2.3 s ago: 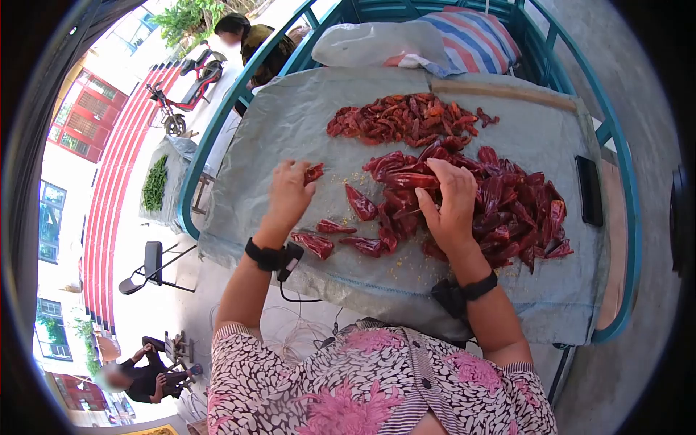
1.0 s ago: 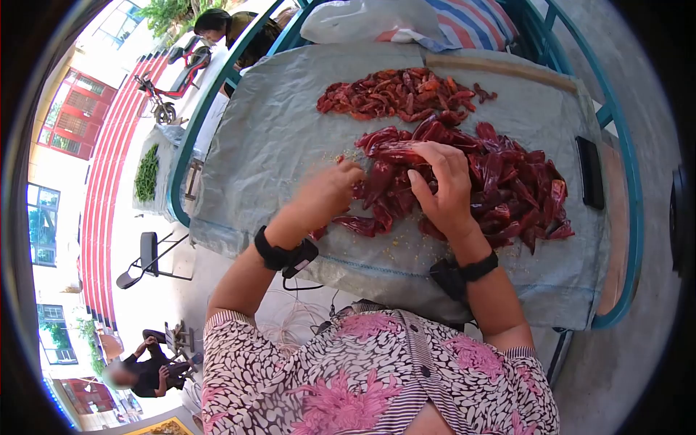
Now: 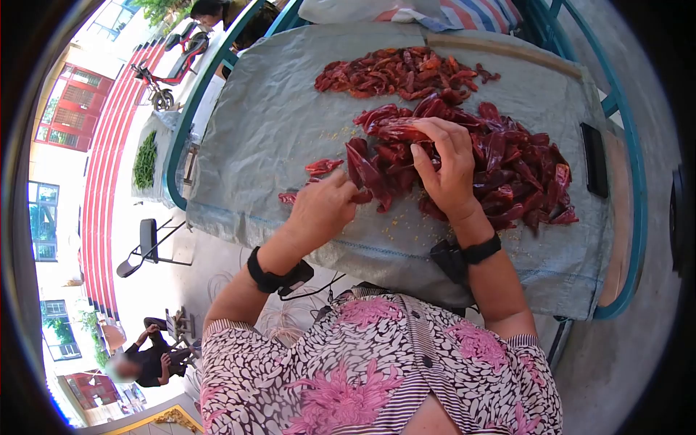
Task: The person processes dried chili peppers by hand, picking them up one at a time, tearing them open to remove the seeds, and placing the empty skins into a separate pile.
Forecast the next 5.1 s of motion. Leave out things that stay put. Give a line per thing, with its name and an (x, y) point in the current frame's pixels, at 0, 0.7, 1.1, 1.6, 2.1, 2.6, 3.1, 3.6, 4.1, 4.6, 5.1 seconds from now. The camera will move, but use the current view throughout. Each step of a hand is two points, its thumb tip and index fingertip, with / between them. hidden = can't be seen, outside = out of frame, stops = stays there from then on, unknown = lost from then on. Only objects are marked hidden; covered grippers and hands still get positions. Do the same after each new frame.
slim red dried chili: (323, 166) (323, 166) (323, 166) (323, 166) (323, 166) (323, 166) (300, 138) (290, 132) stops
wide red dried chili: (289, 197) (289, 197) (289, 197) (310, 206) (316, 154) (316, 127) (315, 118) stops
dark red tapered chili: (362, 166) (362, 166) (362, 166) (362, 166) (362, 166) (362, 166) (362, 166) (358, 159) (338, 144) (317, 141) (318, 148)
left hand: (348, 203)/(356, 188) (330, 186)/(333, 177) (376, 177)/(380, 164) (295, 212)/(310, 193) (325, 170)/(312, 140) (314, 155)/(311, 124) (295, 153)/(300, 138) (340, 166)/(348, 153) (356, 165)/(350, 136) (316, 150)/(306, 127) (325, 158)/(308, 132)
right hand: (416, 146)/(419, 121) (412, 150)/(414, 125) (391, 173)/(388, 159) (422, 140)/(426, 120) (425, 139)/(429, 118) (425, 139)/(429, 119) (426, 138)/(428, 118) (425, 140)/(427, 120) (426, 141)/(427, 121) (417, 145)/(421, 115) (417, 144)/(414, 129)

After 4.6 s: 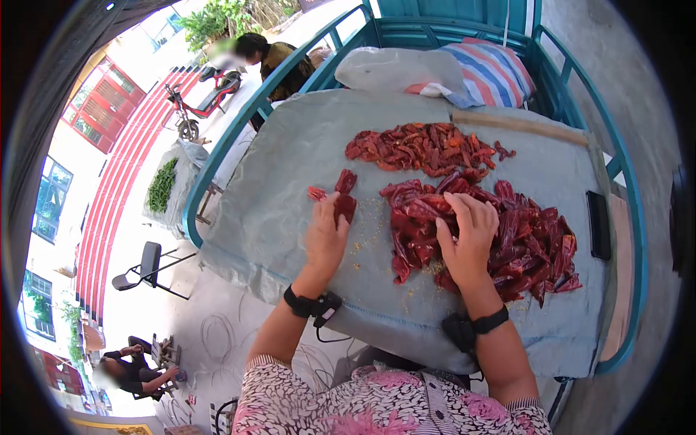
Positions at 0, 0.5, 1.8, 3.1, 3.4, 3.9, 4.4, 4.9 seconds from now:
dark red tapered chili: (345, 208) (345, 214) (328, 217) stops
long dark red chili: hidden hidden (386, 249) (363, 238) hidden hidden hidden hidden
plump dark red chili: hidden hidden hidden hidden hidden hidden (401, 200) (403, 228)
left hand: (342, 216)/(336, 193) (349, 225)/(338, 198) (380, 250)/(380, 232) (371, 243)/(364, 215) (384, 254)/(385, 238) (381, 206)/(392, 179) (391, 211)/(397, 197) (391, 239)/(391, 216)
right hand: (440, 222)/(447, 195) (440, 221)/(440, 207) (400, 249)/(399, 246) (410, 232)/(411, 226) (392, 254)/(390, 244) (403, 241)/(405, 218) (408, 236)/(410, 216) (402, 243)/(407, 219)

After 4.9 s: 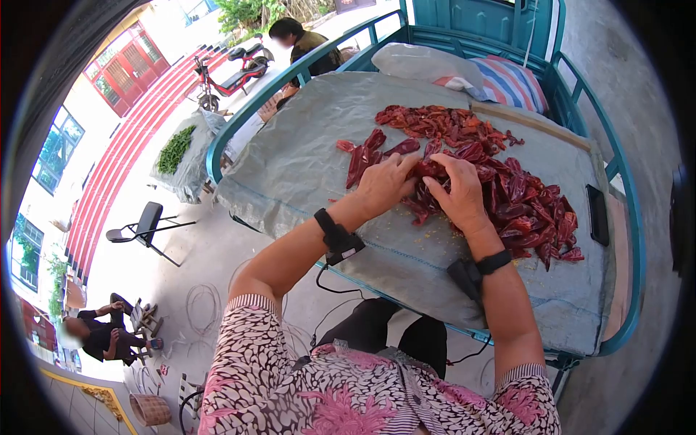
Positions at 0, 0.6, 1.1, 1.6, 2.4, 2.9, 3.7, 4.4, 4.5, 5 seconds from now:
plump dark red chili: (427, 169) (373, 145) (371, 143) hidden hidden hidden hidden hidden hidden hidden
wrinkled red dried chili: hidden hidden hidden hidden hidden hidden (452, 156) (404, 140) (397, 141) (398, 140)
left hand: (415, 182)/(417, 161) (377, 157)/(376, 133) (372, 156)/(369, 135) (388, 154)/(393, 139) (401, 148)/(411, 137) (404, 158)/(406, 147) (442, 165)/(444, 155) (391, 144)/(390, 132) (379, 144)/(379, 131) (425, 186)/(435, 172)
right hand: (427, 181)/(434, 156) (445, 164)/(457, 141) (449, 163)/(459, 141) (451, 163)/(460, 142) (463, 158)/(479, 138) (464, 159)/(480, 138) (462, 159)/(473, 141) (454, 167)/(455, 148) (453, 168)/(455, 146) (460, 163)/(468, 155)

